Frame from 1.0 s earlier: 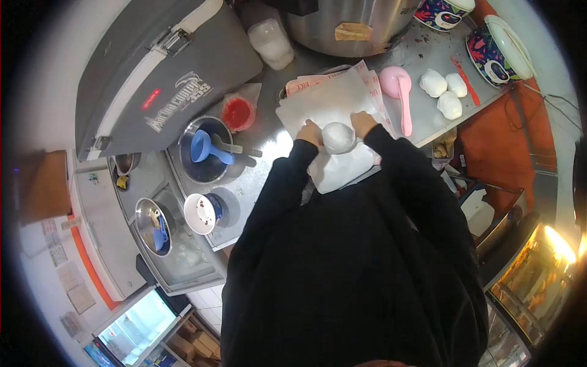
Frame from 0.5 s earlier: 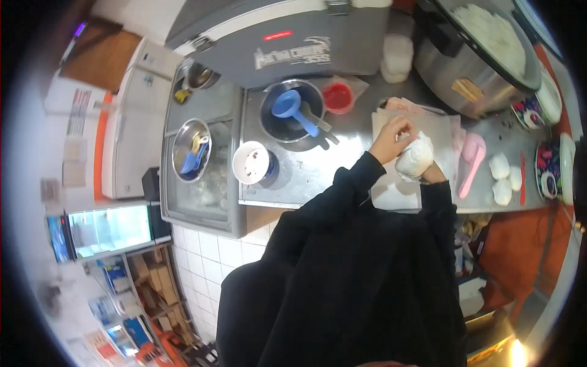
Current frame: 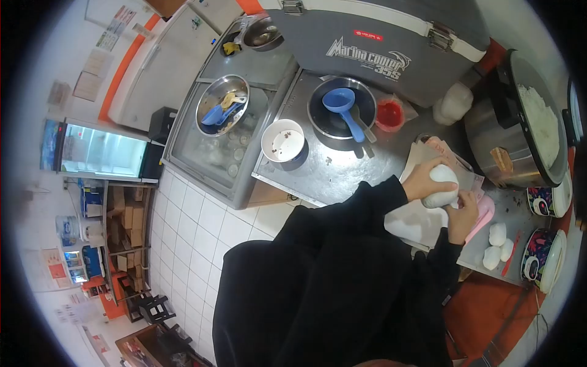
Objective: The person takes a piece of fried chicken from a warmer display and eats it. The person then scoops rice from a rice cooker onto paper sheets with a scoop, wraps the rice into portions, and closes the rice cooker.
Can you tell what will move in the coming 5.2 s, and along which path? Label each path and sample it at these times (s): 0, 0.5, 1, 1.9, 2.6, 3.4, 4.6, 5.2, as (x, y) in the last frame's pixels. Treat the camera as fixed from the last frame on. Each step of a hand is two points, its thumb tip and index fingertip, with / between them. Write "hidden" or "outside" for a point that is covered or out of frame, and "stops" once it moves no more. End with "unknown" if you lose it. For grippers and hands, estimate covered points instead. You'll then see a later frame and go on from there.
paper-wrapped rice portion: (441, 185) (457, 197) (434, 199) (394, 212) (400, 215) (400, 237) (507, 253) (505, 245)
paper-wrapped rice portion: (492, 258) (492, 258) (492, 258) (492, 258) hidden hidden (514, 252) (512, 241)
pink rice scoop: (483, 215) (483, 215) (486, 216) (437, 184) stops
large steel rice cooker lid: hidden hidden hidden hidden hidden (557, 145) (546, 135) (546, 135)
left hand: (452, 189)/(448, 170) (455, 199)/(454, 177) (425, 181)/(436, 184) (375, 213)/(385, 199) (383, 212)/(393, 201) (394, 223)/(403, 216) (512, 248)/(508, 238) (502, 236)/(508, 229)
right hand: (448, 201)/(457, 192) (465, 197)/(470, 190) (480, 218)/(492, 215) (571, 175)/(576, 167) unknown

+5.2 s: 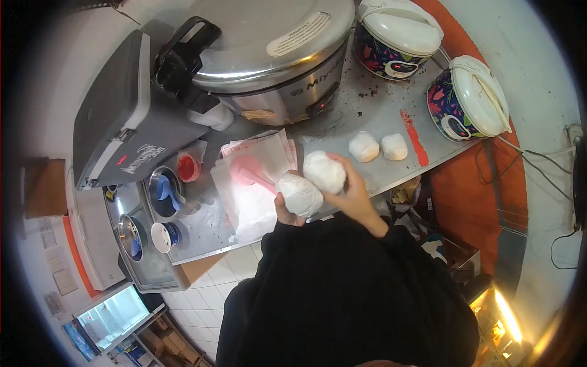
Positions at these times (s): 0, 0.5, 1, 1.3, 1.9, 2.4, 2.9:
paper-wrapped rice portion: (299, 195) (292, 163) hidden hidden hidden hidden hidden
paper-wrapped rice portion: (324, 172) (317, 170) (302, 199) (313, 221) (313, 211) (313, 213) (316, 246)
paper-wrapped rice portion: (364, 147) (364, 147) (364, 147) (364, 146) (395, 147) (383, 151) (372, 188)
left hand: (272, 199)/(294, 175) (287, 158)/(286, 149) (272, 192)/(302, 171) (291, 211)/(321, 194) (294, 205)/(316, 182) (290, 206)/(315, 185) (295, 242)/(331, 225)
right hand: (323, 195)/(329, 157) (309, 173)/(320, 148) (296, 205)/(312, 174) (353, 157)/(369, 134) (397, 142)/(416, 126) (384, 151)/(384, 142) (385, 201)/(379, 182)

